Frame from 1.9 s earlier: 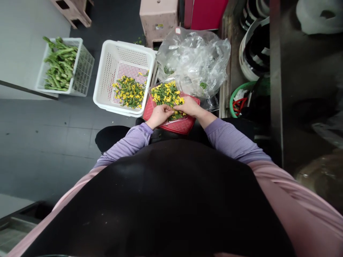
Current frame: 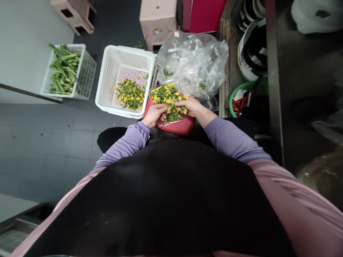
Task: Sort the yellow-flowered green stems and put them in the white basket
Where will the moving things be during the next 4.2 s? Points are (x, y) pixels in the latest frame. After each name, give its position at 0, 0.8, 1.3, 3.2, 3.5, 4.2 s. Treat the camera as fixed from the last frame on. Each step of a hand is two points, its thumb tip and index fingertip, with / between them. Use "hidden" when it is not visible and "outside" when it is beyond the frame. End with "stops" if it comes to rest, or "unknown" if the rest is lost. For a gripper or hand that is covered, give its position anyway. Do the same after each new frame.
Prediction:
bunch of yellow-flowered green stems: (181, 106) (180, 108) (180, 110) (196, 90) (196, 90) (181, 106)
left hand: (170, 107)/(168, 108) (172, 108)/(171, 107) (173, 108)/(168, 110) (184, 109)/(182, 110) (185, 106)/(182, 107) (176, 110)/(173, 113)
right hand: (173, 105)/(174, 102) (170, 107)/(172, 105) (172, 112)/(170, 107) (190, 75)/(188, 81) (188, 76)/(187, 82) (170, 103)/(175, 100)

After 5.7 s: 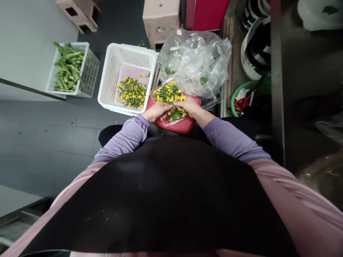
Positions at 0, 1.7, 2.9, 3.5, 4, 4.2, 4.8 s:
bunch of yellow-flowered green stems: (180, 108) (193, 91) hidden (184, 104) (187, 99) (188, 97) (181, 104)
left hand: (177, 103)/(172, 109) (178, 105)/(179, 103) (176, 101)/(173, 104) (175, 97)/(176, 101) (166, 108)/(169, 109) (167, 113)/(168, 114) (169, 107)/(169, 110)
right hand: (170, 104)/(172, 101) (181, 87)/(184, 88) unknown

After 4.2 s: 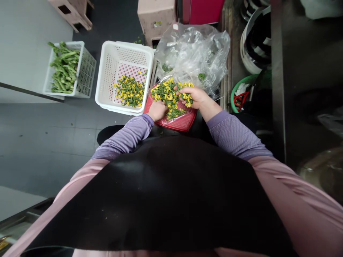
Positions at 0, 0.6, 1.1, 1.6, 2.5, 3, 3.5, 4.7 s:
bunch of yellow-flowered green stems: (186, 94) (179, 102) (186, 94) (194, 85) (180, 104) (188, 91) (193, 86) (184, 97)
left hand: (165, 111)/(166, 112) (167, 106)/(167, 108) (172, 108)/(169, 112) (177, 97)/(178, 97) (173, 99)/(171, 99) (174, 87)/(173, 89) unknown
right hand: (175, 92)/(175, 90) (172, 105)/(171, 97) (175, 94)/(176, 87) (181, 76)/(183, 79) (169, 104)/(170, 98) (176, 87)/(179, 86) (182, 78)/(183, 80) (172, 98)/(172, 93)

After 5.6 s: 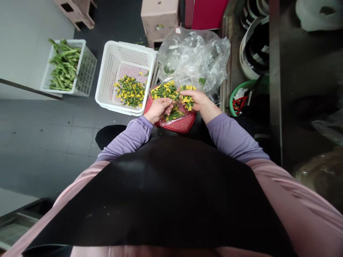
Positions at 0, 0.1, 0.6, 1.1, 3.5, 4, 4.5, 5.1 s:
bunch of yellow-flowered green stems: (187, 97) (190, 96) (192, 91) hidden (183, 102) (196, 88) (190, 96) (183, 106)
left hand: (176, 101)/(173, 105) (174, 103)/(172, 106) (175, 107)/(174, 108) (172, 99)/(168, 101) (175, 104)/(173, 107) (175, 104)/(174, 106) (174, 103)/(173, 109) (175, 108)/(175, 108)
right hand: (177, 91)/(178, 91) (179, 89)/(179, 89) (183, 85)/(182, 85) unknown

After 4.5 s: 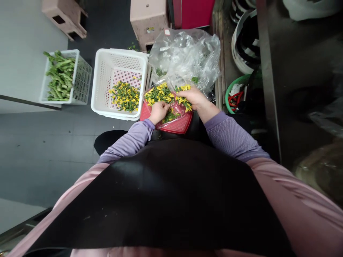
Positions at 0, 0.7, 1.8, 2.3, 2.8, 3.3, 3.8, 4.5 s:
bunch of yellow-flowered green stems: (184, 97) (178, 107) (120, 99) hidden hidden hidden hidden hidden
small bunch of yellow-flowered sprigs: hidden hidden hidden hidden (173, 114) (169, 109) (164, 110) (166, 112)
left hand: (169, 105)/(168, 111) (169, 110)/(171, 110) (163, 116)/(167, 117) (157, 110)/(160, 110) (169, 114)/(168, 114) (168, 108)/(164, 110) (165, 111)/(161, 112) (166, 112)/(163, 113)

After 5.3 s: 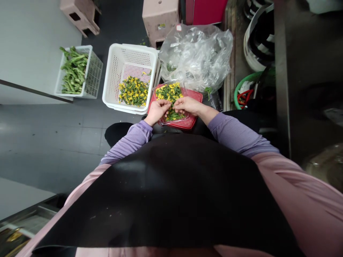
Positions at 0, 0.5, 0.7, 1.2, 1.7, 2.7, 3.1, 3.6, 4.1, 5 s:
small bunch of yellow-flowered sprigs: (176, 108) (174, 105) (180, 97) (187, 93) (178, 102) (184, 93) (177, 102) (177, 104) (176, 107) (179, 102)
left hand: (172, 104)/(172, 105) (173, 106)/(171, 107) (174, 101)/(171, 106) (169, 114)/(168, 112) (177, 108)/(173, 111) (172, 102)/(172, 101) (173, 105)/(172, 105) (174, 104)/(172, 103) (179, 104)/(176, 101) (172, 106)/(171, 109)
right hand: (173, 109)/(175, 108) (174, 109)/(175, 108) (176, 99)/(178, 97) (181, 85)/(186, 89) (172, 105)/(177, 104) (181, 94)/(181, 93) (175, 106)/(175, 104) (173, 102)/(178, 102) (171, 110)/(176, 108) (173, 99)/(174, 99)

